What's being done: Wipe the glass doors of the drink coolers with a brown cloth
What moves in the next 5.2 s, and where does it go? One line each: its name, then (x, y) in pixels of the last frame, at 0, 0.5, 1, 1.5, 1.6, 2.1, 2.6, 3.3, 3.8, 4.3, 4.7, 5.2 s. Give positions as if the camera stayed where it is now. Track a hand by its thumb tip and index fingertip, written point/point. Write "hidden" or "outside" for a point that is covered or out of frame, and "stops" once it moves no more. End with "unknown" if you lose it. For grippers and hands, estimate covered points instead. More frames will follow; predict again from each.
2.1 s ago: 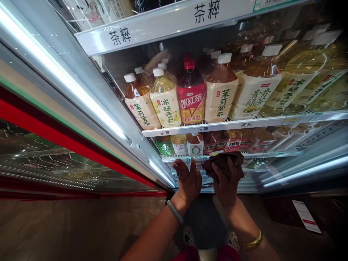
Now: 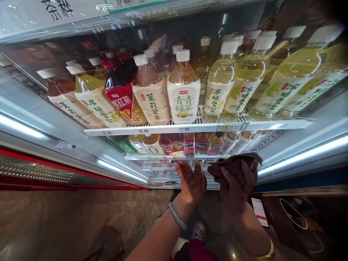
brown cloth: (235, 165) (262, 167) (271, 169) (269, 171) (268, 163) (228, 162) (162, 160) (94, 163) (64, 162) outside hidden hidden
left hand: (199, 173)/(198, 163) (230, 180)/(237, 167) (243, 181)/(253, 167) (239, 179)/(250, 166) (235, 178)/(244, 162) (192, 176)/(198, 162) (149, 173)/(146, 159) (101, 172)/(95, 159) (78, 178)/(59, 165) outside outside unknown
right hand: (221, 174)/(220, 170) (244, 174)/(245, 168) (253, 175)/(259, 169) (246, 175)/(263, 167) (238, 172)/(252, 165) (210, 171)/(211, 165) (152, 170)/(143, 163) (95, 173)/(71, 167) (67, 175)/(45, 167) outside unknown

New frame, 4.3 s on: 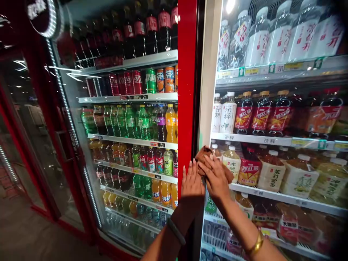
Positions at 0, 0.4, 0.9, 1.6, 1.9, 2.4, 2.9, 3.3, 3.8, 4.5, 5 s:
brown cloth: (211, 161) (210, 145) (206, 126) (220, 22) (214, 27) outside outside (211, 45) (211, 74) (210, 138) (208, 177)
left hand: (197, 181)/(199, 165) (193, 168)/(196, 152) (195, 138)/(198, 117) (204, 56)/(204, 27) (201, 23)/outside outside (198, 1)/outside (196, 58)/(198, 29) (199, 90)/(197, 64) (197, 150)/(196, 130) (196, 190)/(198, 171)
right hand: (206, 177)/(199, 165) (207, 158)/(195, 146) (211, 133)/(202, 125) (219, 37)/(214, 16) (211, 31)/(208, 8) outside outside (202, 47)/(204, 36) (200, 79)/(203, 65) (205, 140)/(203, 131) (205, 180)/(202, 173)

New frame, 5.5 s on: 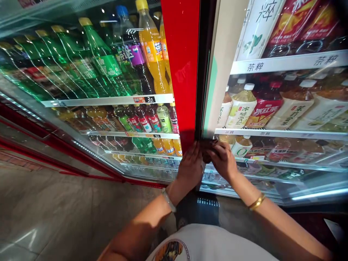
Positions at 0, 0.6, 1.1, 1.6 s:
brown cloth: (211, 150) (204, 159) (208, 157) (203, 166)
left hand: (199, 162)/(202, 146) (199, 170)/(201, 158) unknown
right hand: (210, 152)/(208, 149) (208, 163)/(204, 160) (208, 162)/(202, 157) (207, 169)/(203, 163)

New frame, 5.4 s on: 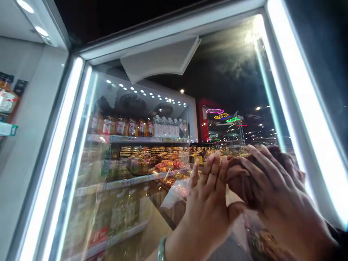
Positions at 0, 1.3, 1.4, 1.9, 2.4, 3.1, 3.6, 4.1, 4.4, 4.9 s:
brown cloth: hidden (227, 75) (218, 79) (203, 82) (189, 90) (170, 101) (159, 102) (150, 105) (149, 111) (147, 104)
left hand: (252, 212)/(228, 162) (206, 94)/(196, 78) (201, 95)/(191, 79) (188, 100)/(182, 84) (164, 103)/(165, 89) (145, 108)/(148, 93) (138, 108)/(141, 95) (132, 112)/(134, 99) (129, 112)/(131, 98) (122, 112)/(126, 98)

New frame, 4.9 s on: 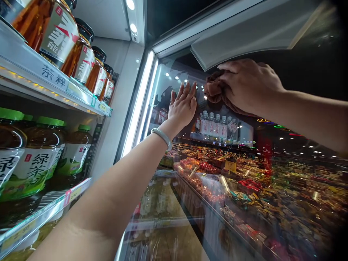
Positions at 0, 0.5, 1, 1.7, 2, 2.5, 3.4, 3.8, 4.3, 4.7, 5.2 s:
brown cloth: (231, 88) (226, 92) (217, 99) (198, 118) (217, 114) (209, 126) (211, 131) (216, 135) (220, 154) (223, 161) (248, 163)
left hand: (192, 99)/(196, 83) (188, 103)/(192, 88) (183, 106)/(185, 92) (179, 120)/(179, 106) (178, 124)/(179, 109) (177, 141)/(176, 124) (176, 150)/(173, 133) (176, 158)/(172, 141) (178, 172)/(173, 153) (184, 175)/(174, 155) (209, 181)/(199, 156)
right hand: (218, 90)/(213, 84) (210, 95)/(206, 88) (204, 98)/(198, 92) (189, 117)/(181, 111) (204, 111)/(195, 103) (195, 129)/(184, 118) (192, 147)/(183, 126) (202, 144)/(192, 129) (208, 161)/(198, 145) (214, 169)/(202, 152) (231, 174)/(223, 152)

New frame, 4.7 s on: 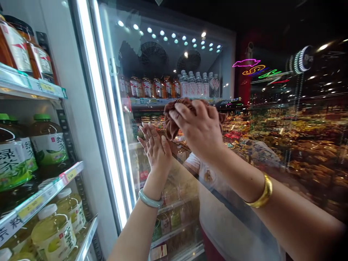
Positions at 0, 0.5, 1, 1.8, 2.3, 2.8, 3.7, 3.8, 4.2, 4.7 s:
brown cloth: (189, 117) (208, 113) (239, 113) (262, 127) (308, 122) (320, 137) outside outside outside outside
left hand: (163, 138)/(150, 124) (183, 137)/(171, 119) (204, 141)/(188, 121) (240, 157)/(228, 133) (244, 161)/(237, 136) (251, 163)/(247, 139) unknown
right hand: (183, 126)/(170, 114) (196, 126)/(187, 109) (224, 126)/(218, 105) (253, 140)/(251, 118) (278, 139)/(284, 117) (287, 146)/(295, 126) outside outside (347, 230)/outside (306, 256)/(312, 248)

